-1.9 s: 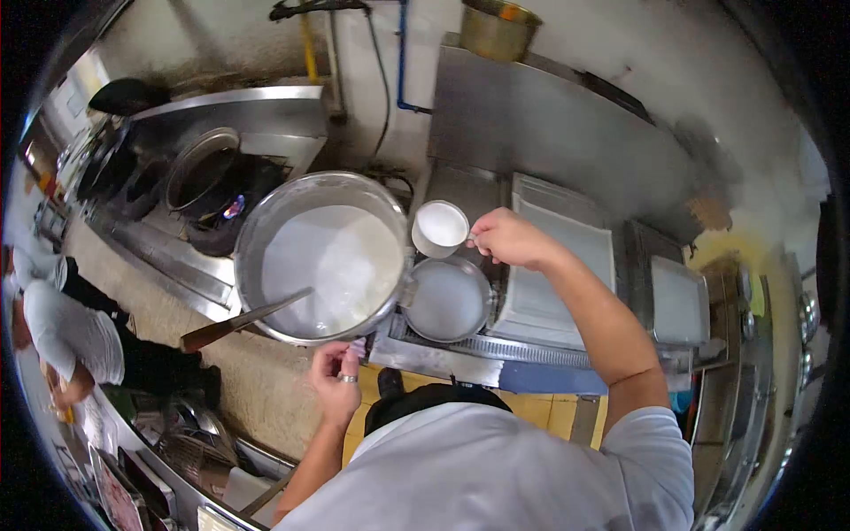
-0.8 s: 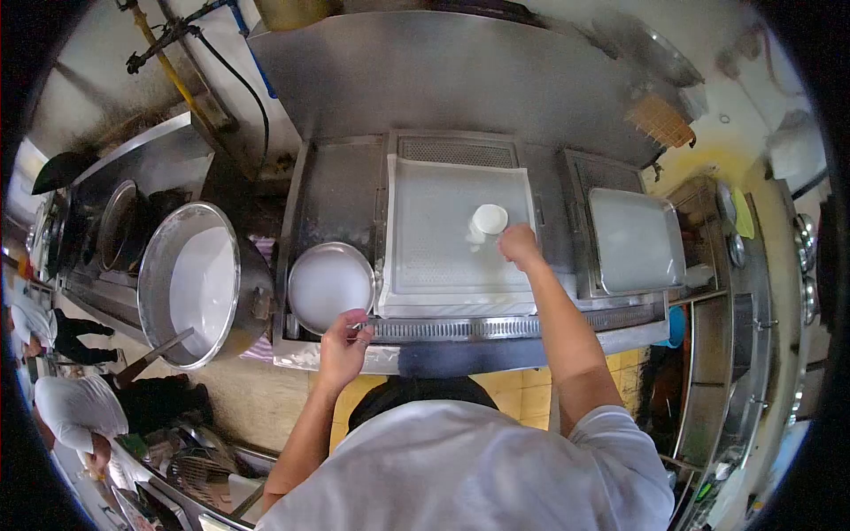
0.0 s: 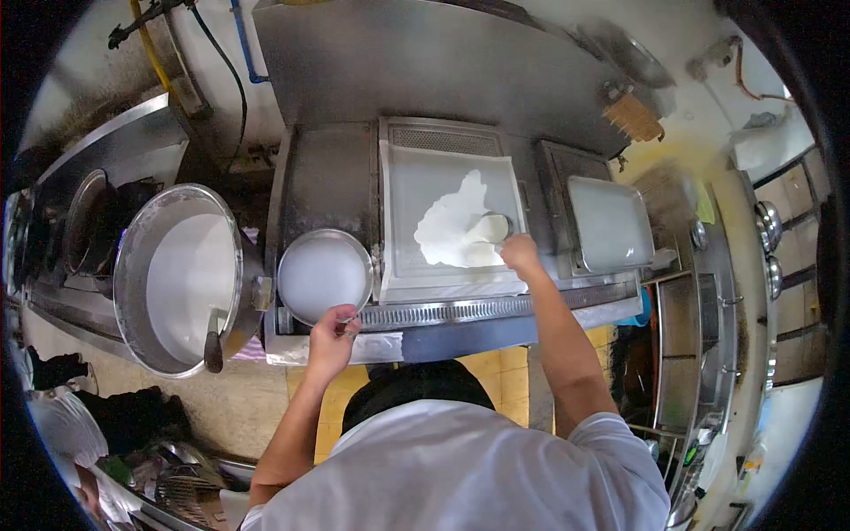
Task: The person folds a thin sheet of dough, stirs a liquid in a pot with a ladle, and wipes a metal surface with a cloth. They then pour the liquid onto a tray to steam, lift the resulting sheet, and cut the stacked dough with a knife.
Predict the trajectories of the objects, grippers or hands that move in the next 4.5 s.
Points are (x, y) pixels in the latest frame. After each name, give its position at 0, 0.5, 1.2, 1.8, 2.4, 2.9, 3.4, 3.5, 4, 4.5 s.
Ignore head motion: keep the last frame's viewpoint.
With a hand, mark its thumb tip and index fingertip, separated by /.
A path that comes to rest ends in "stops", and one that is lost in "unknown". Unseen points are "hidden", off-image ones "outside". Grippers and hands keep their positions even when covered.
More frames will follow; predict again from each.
small metal ladle cup: (494, 228) (489, 191) (513, 180) (528, 194) (519, 185) (475, 189) (342, 278) (338, 286) (318, 295) (318, 295)
left hand: (356, 322)/(352, 309) (375, 305)/(373, 292) (459, 233)/(427, 211) (491, 194)/(468, 168) (454, 216)/(453, 203) (336, 266)/(328, 258) (341, 336)/(333, 331) (341, 361)/(333, 356) (360, 455)/(348, 452) outside
right hand: (506, 254)/(508, 254) (498, 213)/(497, 210) (522, 224)/(515, 203) (537, 238)/(530, 217) (534, 220)/(527, 205) (496, 226)/(485, 209) (367, 305)/(359, 304) (353, 309)/(350, 309) (374, 411)/(366, 408) (383, 516)/(371, 515)

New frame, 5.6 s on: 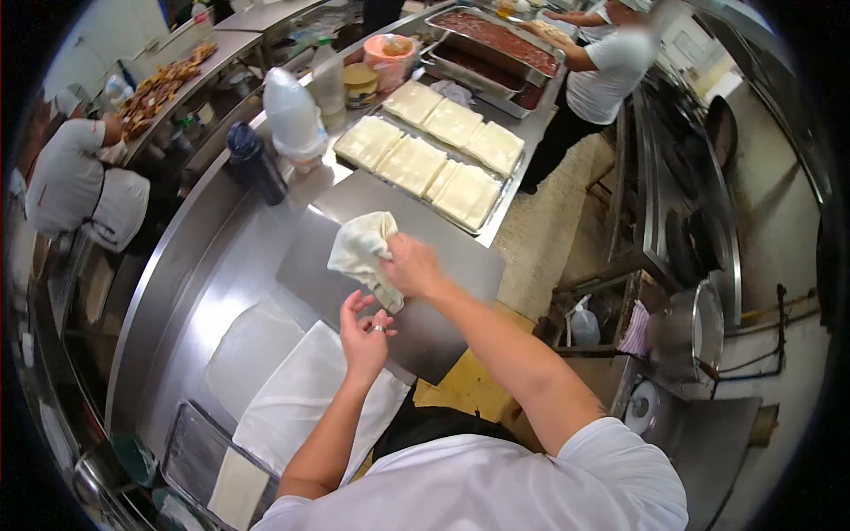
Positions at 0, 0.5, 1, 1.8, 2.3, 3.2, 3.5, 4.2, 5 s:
steel steamer lid: (392, 279) (523, 335) (618, 481) (630, 517) (638, 494) stops
crumpled off-white rag: (364, 252) (530, 334) (639, 481) (652, 521) (659, 499) stops
left hand: (381, 313)/(360, 292) (543, 400)/(549, 371) (621, 511)/(637, 498) (655, 472)/(664, 467) (661, 449)/(666, 445) (659, 454)/(663, 449) (655, 462)/(661, 458) (597, 508)/(606, 496) (453, 508)/(450, 491)
right hand: (384, 259)/(392, 248) (548, 360)/(560, 348) (637, 498)/(643, 497) (654, 527)/outside (662, 505)/(658, 513) (662, 498)/(658, 506) (657, 500)/(656, 506) (599, 511)/(607, 504) (490, 506)/(497, 486)

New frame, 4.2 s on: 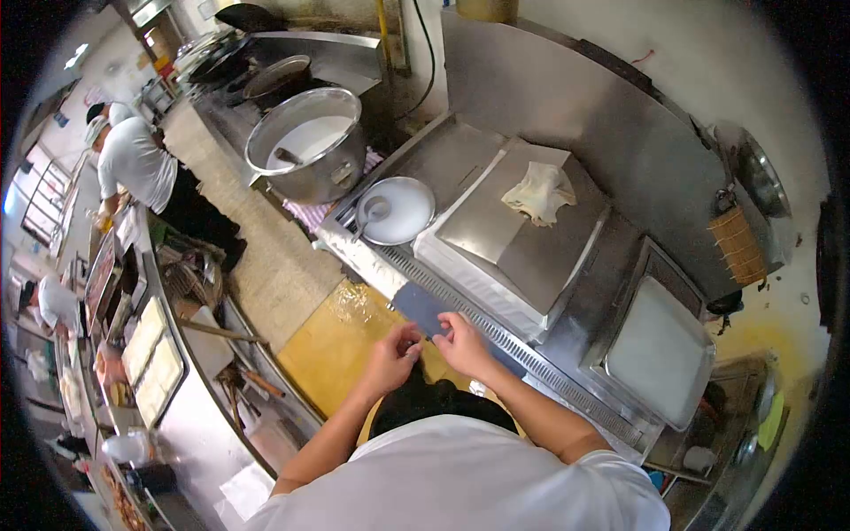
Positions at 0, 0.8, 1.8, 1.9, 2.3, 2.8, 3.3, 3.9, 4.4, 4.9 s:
large white steaming cloth: (247, 489) (247, 489) (278, 524) (282, 518) (305, 496) (366, 469) (501, 483) (689, 426) (693, 369) (651, 356)
left hand: (418, 347)/(413, 326) (311, 498)/(299, 491) outside outside outside (374, 517)/(370, 510) (520, 505)/(534, 503) (747, 387)/(759, 355) (683, 303)/(687, 297) (635, 369)/(627, 362)
right hand: (436, 339)/(440, 319) (311, 477)/(299, 461) (248, 497)/(248, 499) (249, 487)/(250, 489) (290, 442)/(293, 443) (406, 438)/(404, 440) (541, 507)/(554, 479) (716, 450)/(714, 446) (733, 395)/(730, 396) (669, 400)/(667, 397)

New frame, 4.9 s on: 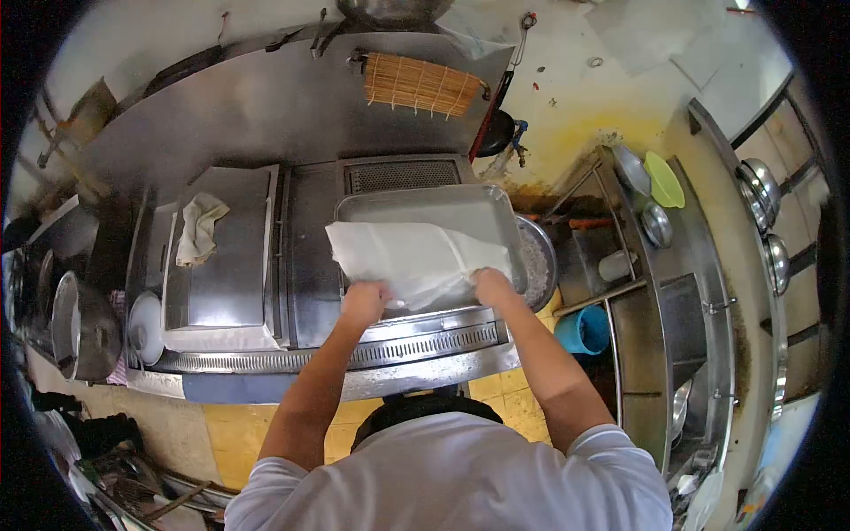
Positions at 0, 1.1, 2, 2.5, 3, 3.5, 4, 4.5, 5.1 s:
large white steaming cloth: (417, 262) (427, 246) (424, 244) (409, 247) (438, 280) (445, 264) (455, 270) (428, 264) (486, 258)
left hand: (392, 295)/(381, 294) (390, 185)/(389, 177) (391, 182)/(397, 169) (344, 194)/(350, 178) (426, 265)/(420, 263) (397, 227)/(407, 210) (406, 237)/(416, 220) (307, 229)/(303, 234) (515, 185)/(504, 186)
right hand: (477, 283)/(474, 281) (479, 258)/(474, 254) (457, 254)/(448, 250) (470, 256)/(465, 251) (471, 257)/(467, 254) (488, 250)/(483, 243) (483, 246)/(472, 235) (528, 246)/(523, 243) (507, 191)/(500, 187)

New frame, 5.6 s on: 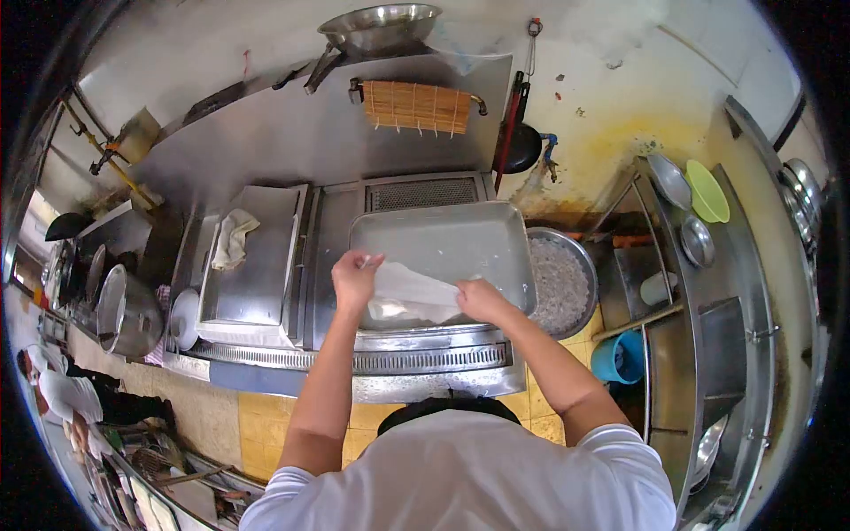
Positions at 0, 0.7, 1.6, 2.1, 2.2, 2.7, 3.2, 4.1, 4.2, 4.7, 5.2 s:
large white steaming cloth: (414, 292) (423, 296) (421, 297) (422, 296) (415, 273) (409, 275) (428, 292) (410, 270) (400, 262) (390, 268) (438, 303)
left hand: (383, 258)/(367, 262) (425, 229)/(421, 224) (367, 288)/(365, 283) (414, 237)/(419, 231) (358, 224)/(368, 211) (347, 235)/(350, 230) (428, 262)/(418, 252) (381, 205)/(391, 186) (354, 198)/(360, 182) (322, 211)/(326, 204) (410, 270)/(409, 271)
right hand: (460, 297)/(462, 295) (429, 255)/(424, 261) (483, 289)/(485, 284) (434, 266)/(428, 265) (465, 275)/(461, 269) (474, 271)/(473, 272) (448, 250)/(448, 249) (435, 248)/(429, 245) (468, 268)/(462, 262) (480, 279)/(476, 275) (469, 268)/(470, 270)

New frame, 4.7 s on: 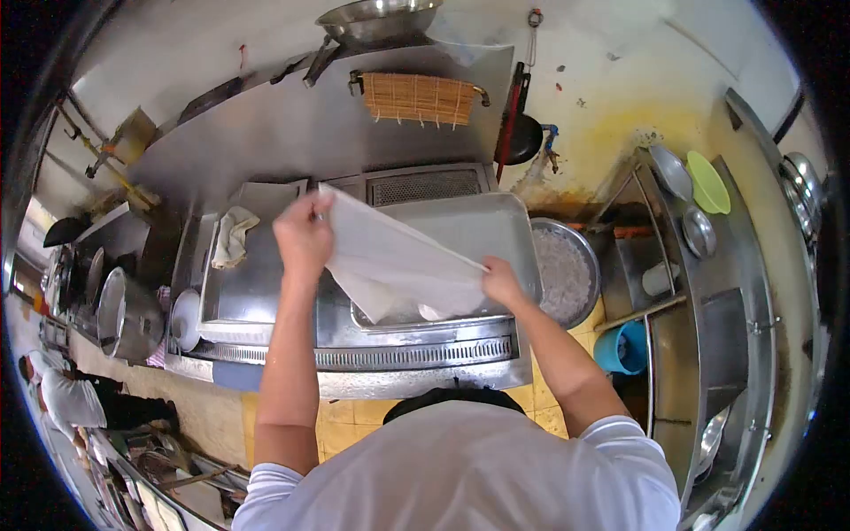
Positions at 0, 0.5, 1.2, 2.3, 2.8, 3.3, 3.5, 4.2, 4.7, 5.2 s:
large white steaming cloth: (396, 263) (444, 297) (441, 284) (436, 284) (430, 288) (426, 287) (436, 284) (433, 232) (444, 247) (444, 249)
left hand: (325, 207)/(329, 199) (415, 264)/(414, 265) (429, 211)/(429, 203) (412, 267)/(411, 265) (385, 253)/(391, 239) (395, 249)/(396, 241) (435, 243)/(433, 248) (278, 238)/(269, 237) (348, 192)/(353, 192) (379, 300)/(380, 294)
right hand: (485, 272)/(481, 268) (475, 262)/(476, 263) (434, 240)/(426, 235) (464, 262)/(463, 257) (479, 267)/(473, 259) (460, 265)/(456, 258) (437, 240)/(440, 241) (662, 147)/(650, 147) (553, 181)/(547, 179) (513, 294)/(511, 285)

